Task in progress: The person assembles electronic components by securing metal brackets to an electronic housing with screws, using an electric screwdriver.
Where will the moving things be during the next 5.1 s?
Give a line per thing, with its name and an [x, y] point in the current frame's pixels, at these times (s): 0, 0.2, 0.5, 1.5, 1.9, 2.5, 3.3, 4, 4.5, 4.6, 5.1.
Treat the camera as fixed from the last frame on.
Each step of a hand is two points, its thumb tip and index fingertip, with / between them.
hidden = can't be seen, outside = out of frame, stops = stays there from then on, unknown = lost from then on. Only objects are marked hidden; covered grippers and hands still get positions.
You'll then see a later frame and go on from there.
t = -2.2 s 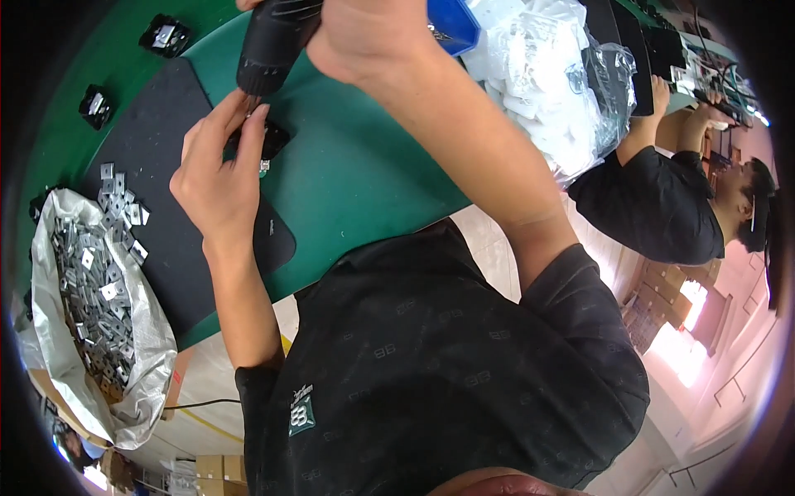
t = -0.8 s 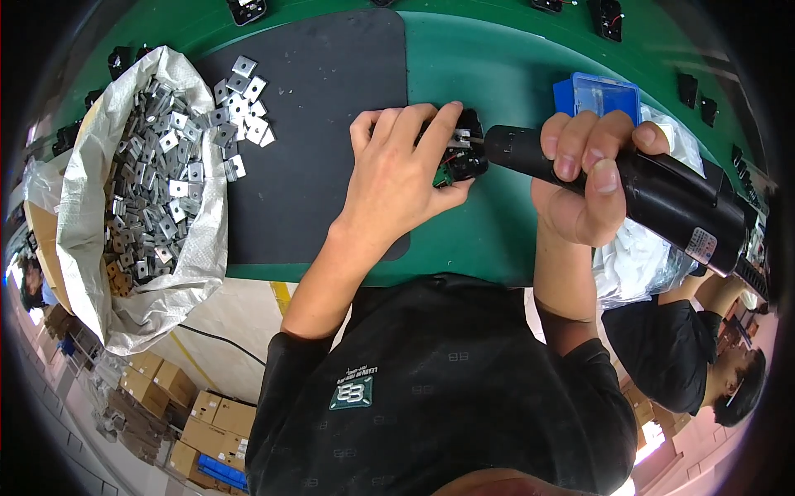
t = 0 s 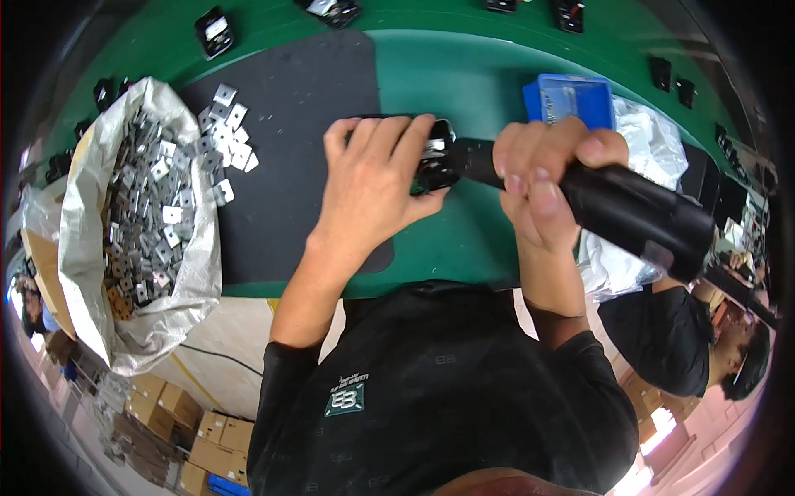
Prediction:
black electric screwdriver: [596, 198] [659, 229] [670, 165] [675, 171] [677, 196] [676, 227] [670, 228] [651, 257] [642, 263] [641, 263] [629, 252]
black electronic housing: [430, 155] [420, 105] outside outside stops
black electronic housing: [501, 4] [501, 4] [501, 4] [424, 154] [421, 146] stops
square metal bracket: hidden hidden hidden hidden hidden [286, 171] [410, 150] [417, 148] [424, 146] stops
left hand: [431, 189]/[430, 125] [420, 138]/[419, 62] [408, 16]/outside [417, 200]/[426, 124] [253, 185]/[242, 161] [291, 176]/[273, 157] [407, 160]/[405, 149] [474, 204]/[491, 157] [481, 212]/[478, 185] [481, 211]/[479, 186] [470, 212]/[464, 190]
right hand: [518, 183]/[585, 147] [676, 250]/[734, 224] [656, 129]/[690, 126] [668, 152]/[698, 139] [696, 198]/[719, 188] [697, 247]/[730, 226] [684, 247]/[724, 222] [673, 331]/[715, 283] [655, 346]/[706, 296] [653, 347]/[704, 299] [647, 326]/[701, 272]

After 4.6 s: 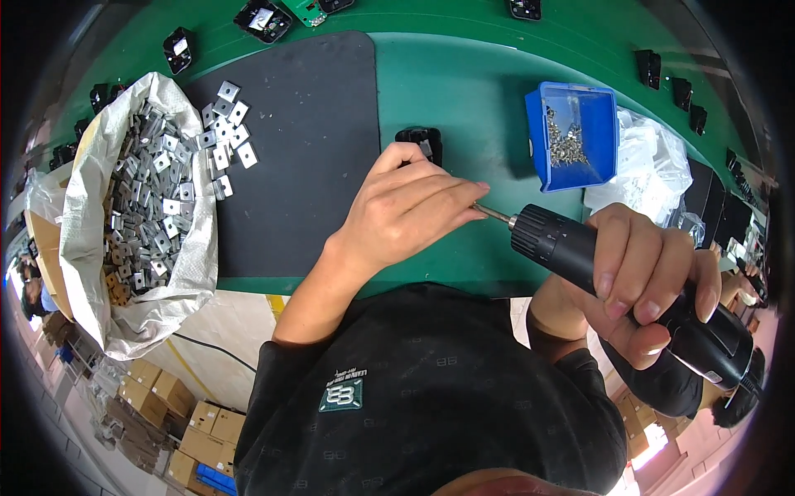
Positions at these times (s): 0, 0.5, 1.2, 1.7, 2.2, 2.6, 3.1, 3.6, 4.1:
black electric screwdriver: [634, 279] [620, 267] [579, 203] [571, 193] [564, 206] [667, 217] [691, 187] [679, 176] [686, 225]
black electronic housing: [421, 146] [421, 146] [429, 166] [427, 166] [425, 166] [422, 109] outside outside outside
black electronic housing: [524, 7] [524, 7] [524, 7] [524, 7] [524, 7] [524, 7] [524, 7] [499, 10] [443, 153]
square metal bracket: [425, 149] [425, 149] [426, 158] [425, 156] [422, 154] [418, 94] outside outside outside
left hand: [476, 217]/[475, 192] [466, 217]/[459, 195] [429, 202]/[435, 134] [436, 203]/[438, 136] [436, 201]/[436, 133] [418, 141]/[426, 64] [446, 17]/outside [460, 50]/outside [421, 202]/[427, 131]
right hand: [640, 367]/[697, 320] [634, 345]/[696, 291] [560, 213]/[620, 167] [525, 196]/[592, 166] [485, 195]/[551, 173] [673, 221]/[719, 202] [682, 157]/[715, 153] [658, 134]/[692, 135] [707, 235]/[734, 232]

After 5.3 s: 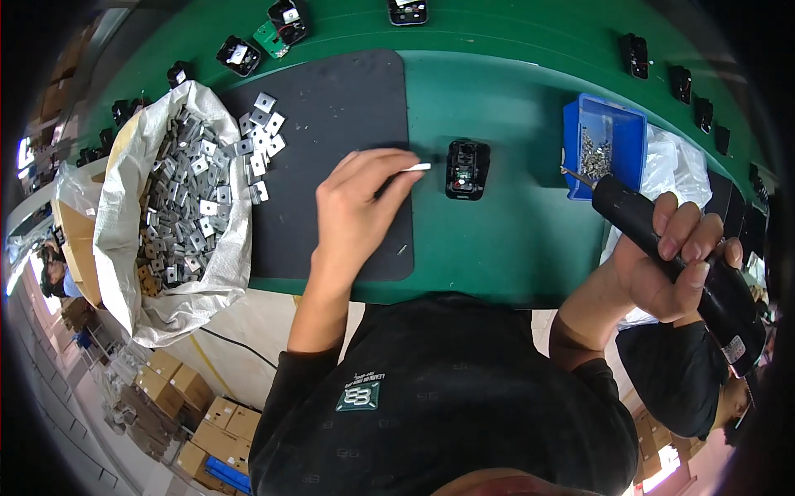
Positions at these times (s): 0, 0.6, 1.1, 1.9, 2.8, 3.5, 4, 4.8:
black electric screwdriver: [683, 258] [670, 271] [654, 283] [651, 299] [637, 293] [603, 228] [599, 216] [679, 239]
black electronic housing: [467, 170] [466, 173] [460, 179] [469, 156] [469, 156] [469, 180] [471, 181] [476, 123]
square metal bracket: [417, 167] [465, 170] [456, 172] hidden [458, 171] [471, 170] [472, 172] [475, 115]
left hand: [414, 174]/[411, 161] [463, 173]/[464, 151] [457, 174]/[460, 151] [483, 220]/[499, 178] [496, 227]/[493, 204] [471, 211]/[477, 146] [473, 212]/[479, 148] [475, 151]/[485, 80]
right hand: [695, 281]/[731, 260] [672, 307]/[725, 268] [654, 333]/[713, 291] [655, 356]/[713, 313] [631, 370]/[695, 329] [556, 225]/[617, 194] [557, 212]/[617, 184] [669, 246]/[720, 218]

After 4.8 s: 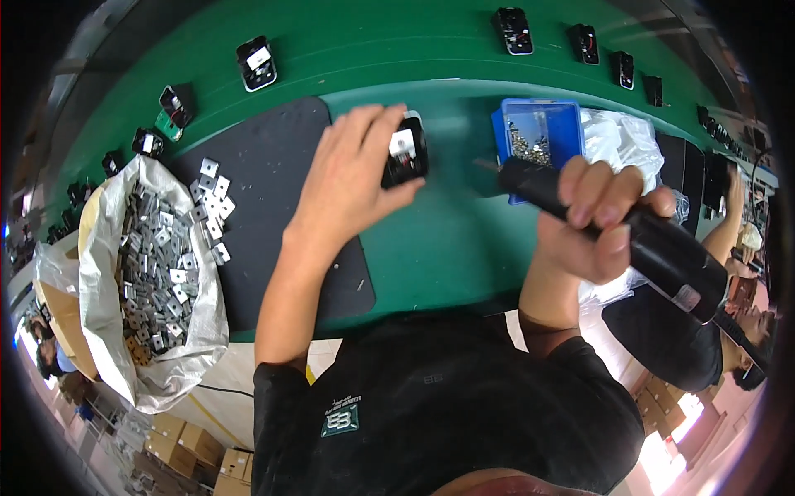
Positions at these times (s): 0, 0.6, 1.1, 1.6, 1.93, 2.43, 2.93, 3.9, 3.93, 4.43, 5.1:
black electric screwdriver: [619, 226] [627, 150] [654, 200] [652, 201] [654, 216] [646, 222] [641, 227] [632, 228] [633, 235] [612, 259] [589, 281]
black electronic housing: [404, 150] [372, 30] stops
black electronic housing: [514, 31] [514, 31] [466, 92] [403, 219] stops
square metal bracket: [401, 143] [385, 72] [374, 25] stops
square metal bracket: hidden hidden hidden [217, 262] [217, 262] [271, 250] [308, 273] [341, 231] [345, 229] [402, 214] [401, 211]
left hand: [409, 178]/[403, 108] [487, 54]/outside [456, 130]/[463, 58] [345, 258]/[322, 210] [293, 268]/[263, 241] [292, 258]/[278, 245] [313, 283]/[311, 256] [351, 236]/[342, 229] [354, 233]/[345, 226] [403, 222]/[399, 211] [425, 240]/[419, 188]
right hand: [608, 235]/[663, 193] [589, 116]/[630, 102] [646, 187]/[687, 164] [662, 188]/[692, 185] [667, 214]/[698, 202] [661, 228]/[695, 215] [660, 238]/[695, 221] [660, 244]/[691, 231] [655, 249]/[689, 231] [634, 293]/[678, 258] [613, 333]/[667, 283]

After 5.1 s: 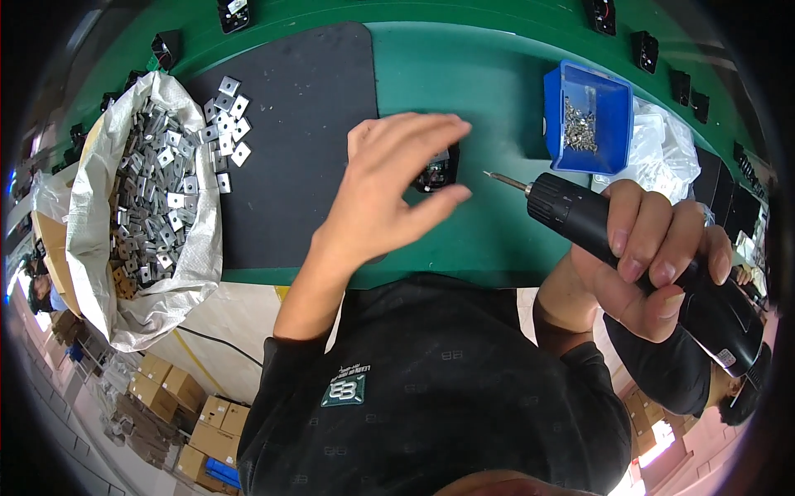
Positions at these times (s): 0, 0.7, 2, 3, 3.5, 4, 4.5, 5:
black electric screwdriver: [646, 258] [637, 265] [624, 240] [580, 202] [683, 243] [687, 163] [699, 201] [697, 211]
black electronic housing: [436, 167] [436, 167] [436, 167] [441, 166] [445, 102] outside outside outside
black electronic housing: [601, 15] [601, 15] [601, 15] [601, 15] [601, 15] [601, 15] [559, 1] [425, 132]
square metal bracket: [440, 156] [440, 156] [440, 156] [442, 156] [443, 91] outside outside outside
left hand: [458, 190]/[462, 131] [486, 220]/[481, 197] [439, 215]/[428, 126] [444, 196]/[444, 131] [433, 138]/[442, 60] outside [552, 31]/outside [427, 170]/[421, 145]
right hand: [661, 322]/[722, 276] [653, 342]/[716, 290] [621, 310]/[694, 241] [516, 208]/[580, 184] [678, 276]/[734, 256] [655, 111]/[695, 117] [690, 174]/[730, 179] [690, 191]/[730, 185]

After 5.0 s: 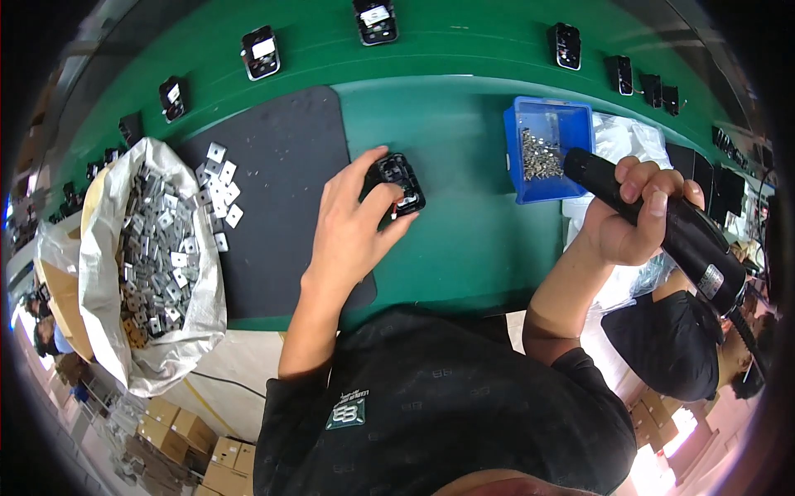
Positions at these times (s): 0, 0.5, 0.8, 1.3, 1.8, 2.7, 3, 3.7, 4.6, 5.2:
black electric screwdriver: [661, 221] [660, 228] [661, 231] [652, 249] [656, 252] [642, 260] [636, 263] [605, 299] [599, 300] [592, 286]
square metal bracket: [234, 216] [234, 216] [240, 212] [305, 218] [333, 206] [405, 183] [399, 178] [398, 184] stops
left hand: [404, 217]/[395, 197] [338, 212]/[324, 179] [250, 233]/[242, 219] [313, 231]/[298, 218] [321, 216]/[318, 207] [396, 192]/[398, 182] [394, 184]/[390, 165] [444, 233]/[451, 213] [449, 247]/[439, 231] [447, 249]/[435, 231]
right hand: [651, 203]/[694, 187] [670, 224]/[700, 215] [674, 235]/[706, 222] [654, 262]/[706, 229] [657, 257]/[711, 232] [633, 286]/[697, 248] [623, 289]/[679, 256] [609, 361]/[671, 318] [608, 374]/[669, 330] [605, 356]/[666, 317]

